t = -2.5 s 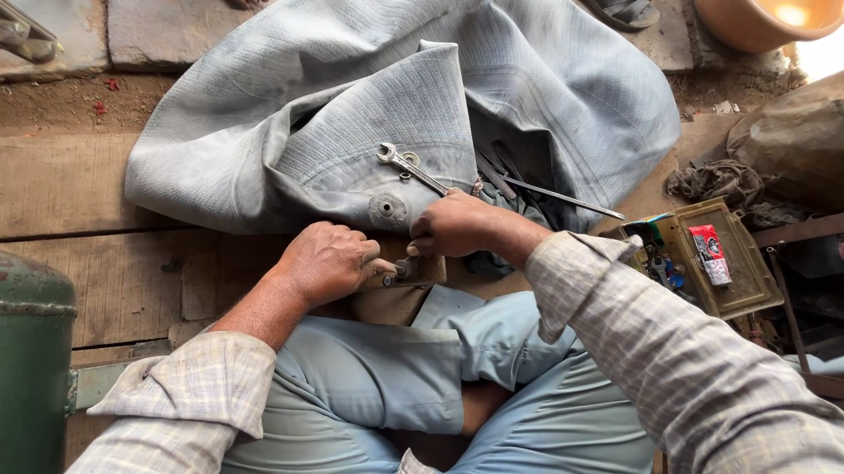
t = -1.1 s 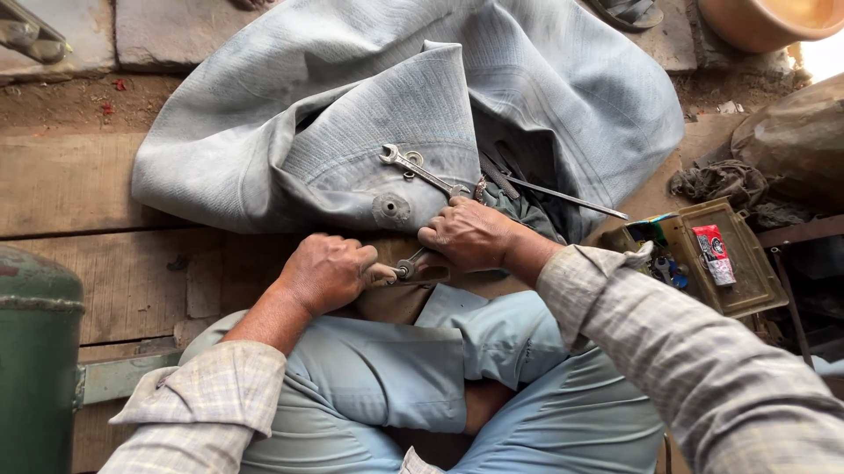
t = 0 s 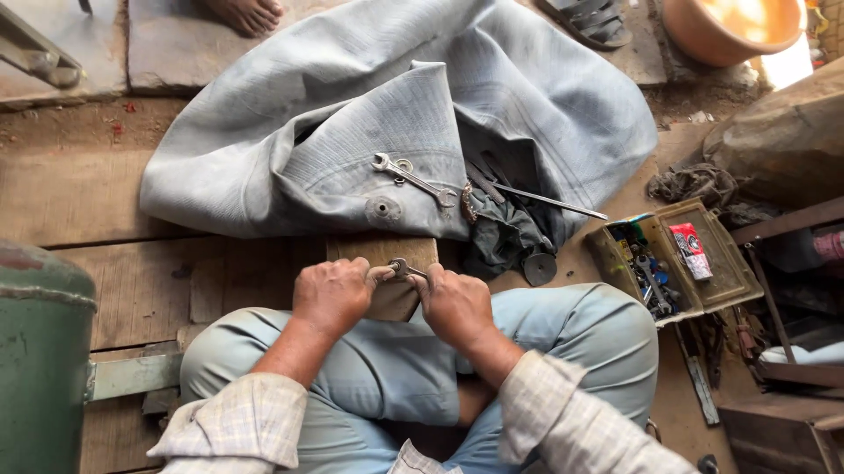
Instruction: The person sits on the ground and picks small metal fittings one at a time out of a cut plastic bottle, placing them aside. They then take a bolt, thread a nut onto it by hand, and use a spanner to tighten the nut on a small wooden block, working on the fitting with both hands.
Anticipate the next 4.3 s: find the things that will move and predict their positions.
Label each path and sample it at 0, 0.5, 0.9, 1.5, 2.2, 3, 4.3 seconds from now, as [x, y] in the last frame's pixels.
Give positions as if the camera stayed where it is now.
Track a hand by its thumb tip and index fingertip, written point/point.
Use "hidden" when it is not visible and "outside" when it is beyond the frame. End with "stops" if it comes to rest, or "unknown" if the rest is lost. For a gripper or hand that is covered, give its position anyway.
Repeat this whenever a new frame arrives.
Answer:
small steel spanner: [418, 273] [418, 279] [424, 284] [417, 282] [385, 296] [451, 256] [430, 264]
left hand: [386, 270]/[358, 280] [388, 275]/[357, 284] [390, 275]/[360, 285] [388, 266]/[363, 283] [384, 258]/[359, 281] [398, 265]/[367, 263] [398, 280]/[371, 272]
right hand: [412, 276]/[435, 284] [418, 281]/[435, 304] [419, 285]/[444, 315] [418, 286]/[433, 318] [394, 296]/[376, 321] [457, 259]/[464, 258] [434, 266]/[453, 262]

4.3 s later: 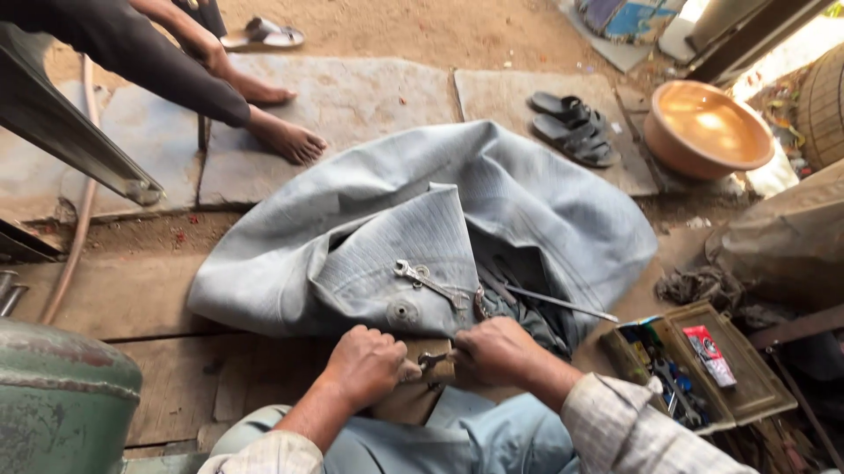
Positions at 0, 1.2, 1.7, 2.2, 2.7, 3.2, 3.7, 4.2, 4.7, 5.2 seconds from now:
small steel spanner: [448, 354] [450, 358] [448, 365] [449, 371] [450, 370] [433, 371] [434, 388] [464, 366] [451, 361] [450, 365]
metal bolt fitting with nut: [419, 362] [423, 367] [427, 373] [428, 374] [427, 365] [422, 350] [425, 355] [429, 372] stops
left hand: [418, 370]/[392, 362] [420, 368]/[398, 361] [424, 369]/[396, 363] [425, 370]/[392, 364] [421, 356]/[393, 360] [415, 348]/[395, 356] [416, 352]/[391, 361] [419, 373]/[397, 372] [428, 377]/[406, 368] [427, 378]/[403, 368]
right hand: [452, 357]/[470, 353] [450, 368]/[472, 362] [453, 369]/[473, 361] [450, 374]/[475, 367] [447, 370]/[473, 382] [428, 376]/[431, 404] [438, 402]/[428, 419] [469, 365]/[477, 361] [454, 360]/[463, 349] [456, 362]/[469, 356]

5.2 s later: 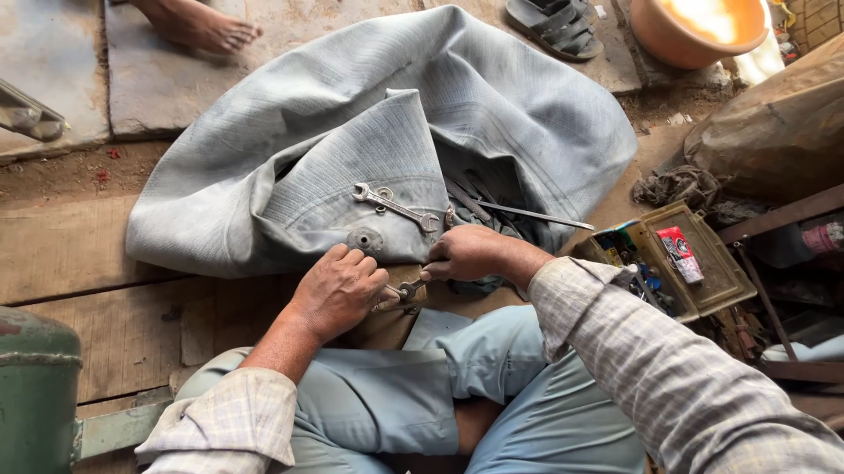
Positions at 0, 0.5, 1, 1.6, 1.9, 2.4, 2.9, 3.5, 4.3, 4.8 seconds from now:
small steel spanner: [419, 282] [423, 285] [419, 279] [415, 281] [393, 298] [437, 291] [426, 266] [412, 270] stops
metal bolt fitting with nut: [398, 292] [400, 297] [398, 284] [395, 273] [388, 270] [392, 265] [396, 274] [399, 284] stops
left hand: [395, 297]/[369, 289] [395, 296]/[364, 292] [389, 286]/[361, 288] [377, 271]/[363, 280] [382, 269]/[367, 278] [386, 264]/[364, 276] [383, 274]/[363, 279] [385, 284]/[366, 284] [392, 288]/[369, 283] [387, 281]/[363, 278]
right hand: [426, 278]/[440, 271] [425, 290]/[451, 276] [422, 282]/[447, 279] [415, 281]/[433, 305] [398, 288]/[392, 302] [440, 299]/[438, 311] [431, 263]/[442, 268] [416, 269]/[424, 254] [420, 274]/[426, 258] [424, 277]/[444, 257]

